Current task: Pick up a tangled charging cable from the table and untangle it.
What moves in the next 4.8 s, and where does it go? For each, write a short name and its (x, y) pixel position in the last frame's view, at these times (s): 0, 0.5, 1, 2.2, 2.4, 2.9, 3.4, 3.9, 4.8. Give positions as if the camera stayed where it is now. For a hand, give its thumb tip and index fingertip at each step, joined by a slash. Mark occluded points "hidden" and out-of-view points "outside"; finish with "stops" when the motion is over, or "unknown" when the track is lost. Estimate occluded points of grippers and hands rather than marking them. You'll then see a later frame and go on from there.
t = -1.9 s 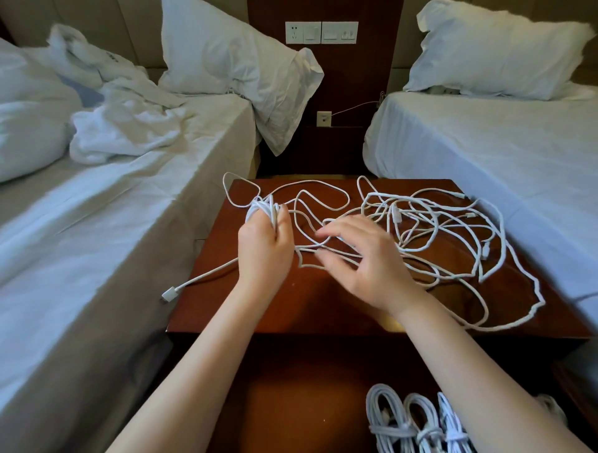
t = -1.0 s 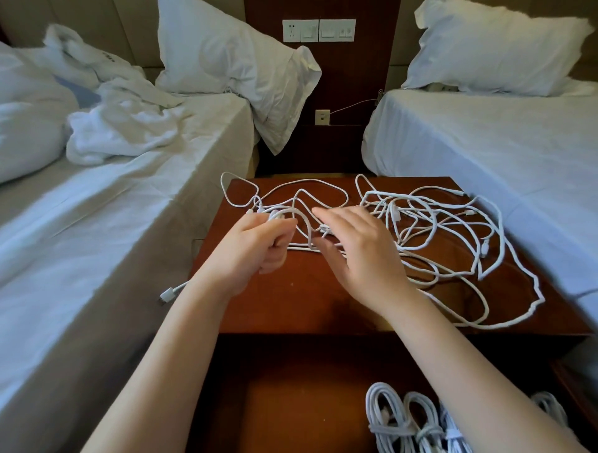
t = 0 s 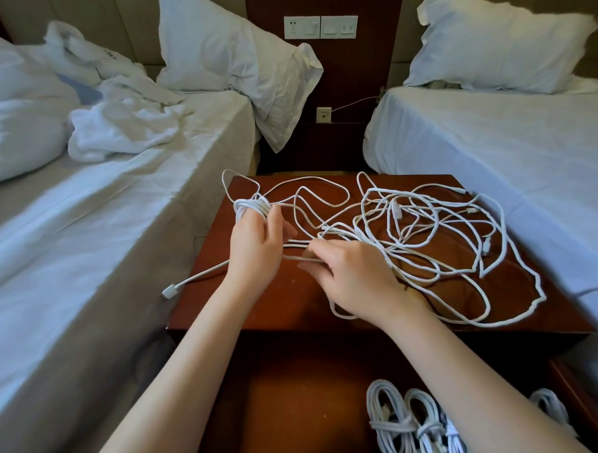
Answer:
white charging cable: (254, 207) (293, 253) (299, 277) (311, 250) (313, 251) (309, 249) (263, 232) (267, 224) (339, 295)
left hand: (271, 204)/(292, 236) (296, 211)/(301, 271) (318, 278)/(301, 296) (310, 232)/(317, 239) (308, 233)/(310, 243) (288, 225)/(290, 253) (230, 212)/(242, 239) (227, 193)/(249, 233) (344, 259)/(337, 285)
right hand: (300, 260)/(308, 260) (317, 234)/(324, 229) (329, 237)/(317, 231) (329, 233)/(327, 240) (329, 233)/(329, 237) (320, 232)/(321, 227) (305, 249)/(295, 263) (303, 255)/(313, 283) (343, 229)/(351, 254)

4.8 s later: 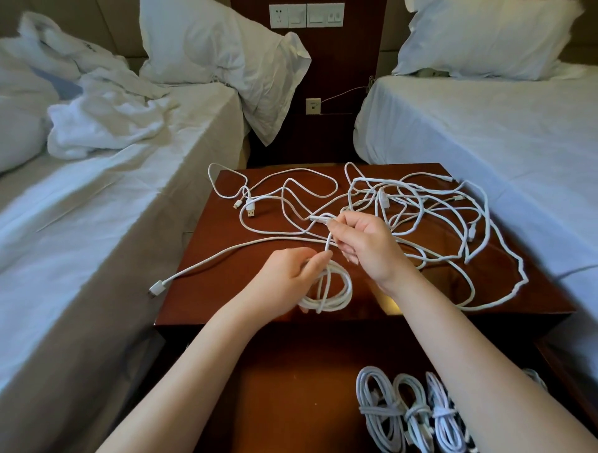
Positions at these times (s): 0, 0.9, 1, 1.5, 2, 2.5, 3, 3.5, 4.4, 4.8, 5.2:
white charging cable: (326, 285) (292, 257) (290, 259) (304, 266) (303, 262) (293, 261) (296, 254) (293, 253) (295, 248) (288, 245) (282, 245)
left hand: (330, 249)/(325, 275) (280, 223)/(286, 252) (280, 223)/(287, 253) (291, 238)/(295, 258) (291, 238)/(294, 259) (274, 228)/(286, 253) (276, 228)/(289, 251) (274, 227)/(286, 243) (264, 220)/(289, 224) (255, 215)/(280, 220) (253, 217)/(276, 224)
right hand: (329, 220)/(337, 244) (292, 253)/(303, 265) (291, 257)/(302, 267) (314, 251)/(318, 263) (302, 248)/(302, 249) (300, 252)/(298, 251) (305, 252)/(308, 256) (296, 257)/(305, 259) (299, 264)/(292, 247) (305, 259)/(300, 246) (312, 257)/(301, 222)

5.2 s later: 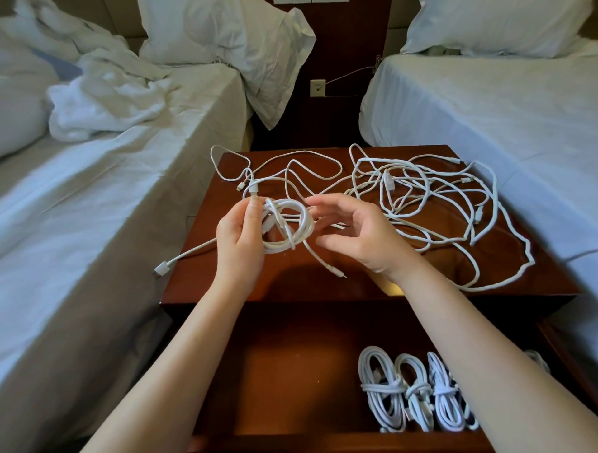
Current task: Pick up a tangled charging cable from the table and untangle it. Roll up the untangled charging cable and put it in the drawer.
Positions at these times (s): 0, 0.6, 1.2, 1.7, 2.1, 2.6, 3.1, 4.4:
white charging cable: (285, 225) (310, 243) (326, 340) (335, 373) (335, 384) stops
off-white USB charging cable: (316, 257) (316, 257) (316, 257) (316, 257) (316, 257) (316, 257) (316, 257) (294, 166)
left hand: (256, 197)/(279, 204) (283, 211)/(306, 227) (330, 326)/(329, 318) (330, 365)/(329, 366) (333, 375)/(319, 388) (335, 377)/(313, 387) (318, 308)/(308, 329) (269, 168)/(279, 194)
right hand: (315, 238)/(304, 203) (312, 262)/(310, 217) (344, 356)/(325, 310) (344, 356)/(322, 341) (336, 358)/(317, 353) (333, 362)/(316, 344) (340, 296)/(330, 298) (316, 182)/(317, 182)

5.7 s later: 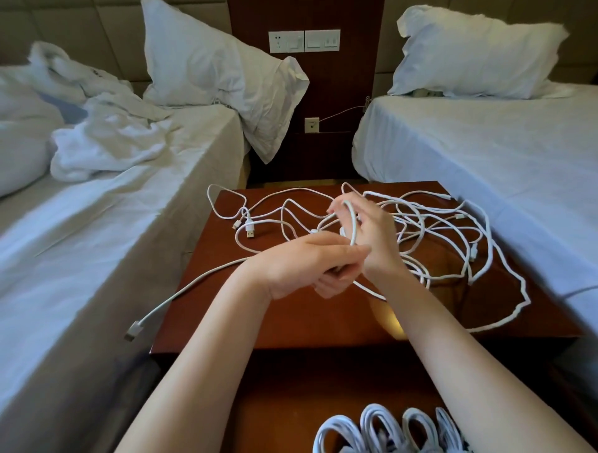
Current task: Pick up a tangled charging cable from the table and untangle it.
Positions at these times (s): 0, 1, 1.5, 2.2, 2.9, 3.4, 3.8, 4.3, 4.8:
off-white USB charging cable: (352, 219) (293, 232) (335, 211) (296, 213) (274, 249) (296, 242) (309, 239) (298, 248) (288, 235)
left hand: (369, 250)/(341, 276) (262, 197)/(265, 219) (327, 226)/(310, 261) (310, 206)/(296, 232) (244, 183)/(268, 214) (278, 208)/(279, 239) (313, 220)/(294, 260) (325, 239)/(297, 261) (277, 178)/(277, 203)
right hand: (335, 212)/(333, 219) (329, 227)/(325, 225) (350, 198)/(351, 197) (314, 242)/(305, 248) (294, 259)/(301, 266) (312, 235)/(321, 242) (321, 225)/(324, 226) (317, 232)/(306, 229) (292, 269)/(298, 272)

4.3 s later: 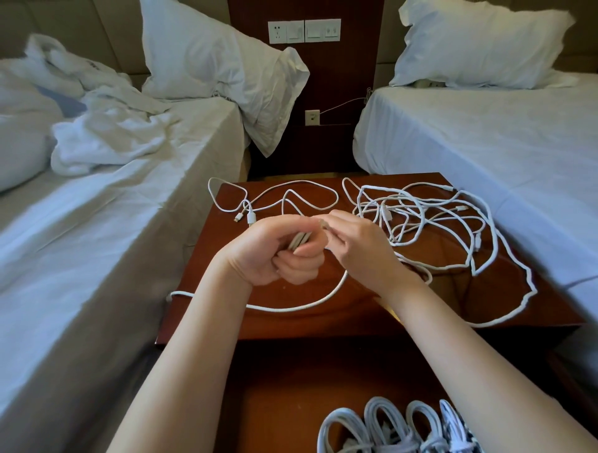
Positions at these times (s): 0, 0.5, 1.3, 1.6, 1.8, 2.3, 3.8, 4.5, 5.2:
off-white USB charging cable: (301, 239) (290, 227) (275, 241) (273, 216) (276, 214) (294, 245) (196, 197) (288, 226) (244, 186)
left hand: (328, 230)/(300, 252) (279, 168)/(280, 194) (244, 190)/(264, 223) (287, 210)/(285, 242) (296, 210)/(286, 242) (320, 226)/(294, 258) (215, 187)/(226, 211) (291, 207)/(280, 240) (255, 191)/(247, 212)
right hand: (319, 223)/(309, 221) (294, 260)/(300, 263) (316, 232)/(320, 243) (323, 221)/(323, 228) (324, 215)/(327, 223) (325, 212)/(325, 218) (304, 253)/(319, 266) (336, 206)/(335, 217) (290, 260)/(308, 222)

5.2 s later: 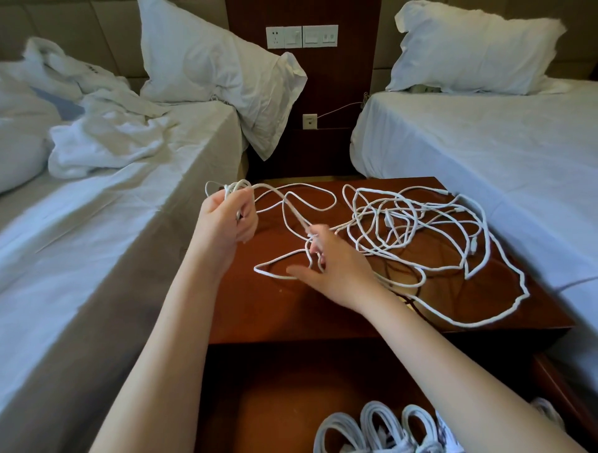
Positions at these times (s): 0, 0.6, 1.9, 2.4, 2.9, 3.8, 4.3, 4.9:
off-white USB charging cable: (241, 191) (270, 209) (292, 226) (299, 243) (319, 207) (277, 203) (276, 194) (320, 235)
left hand: (253, 195)/(244, 216) (278, 213)/(264, 232) (297, 203)/(273, 238) (289, 190)/(289, 228) (298, 193)/(311, 207) (244, 178)/(260, 200) (236, 165)/(260, 188) (311, 189)/(315, 224)
right hand: (286, 264)/(305, 226) (304, 229)/(309, 201) (303, 208)/(293, 222) (303, 211)/(310, 234) (338, 190)/(329, 214) (289, 230)/(295, 260) (299, 231)/(309, 270) (306, 224)/(308, 237)

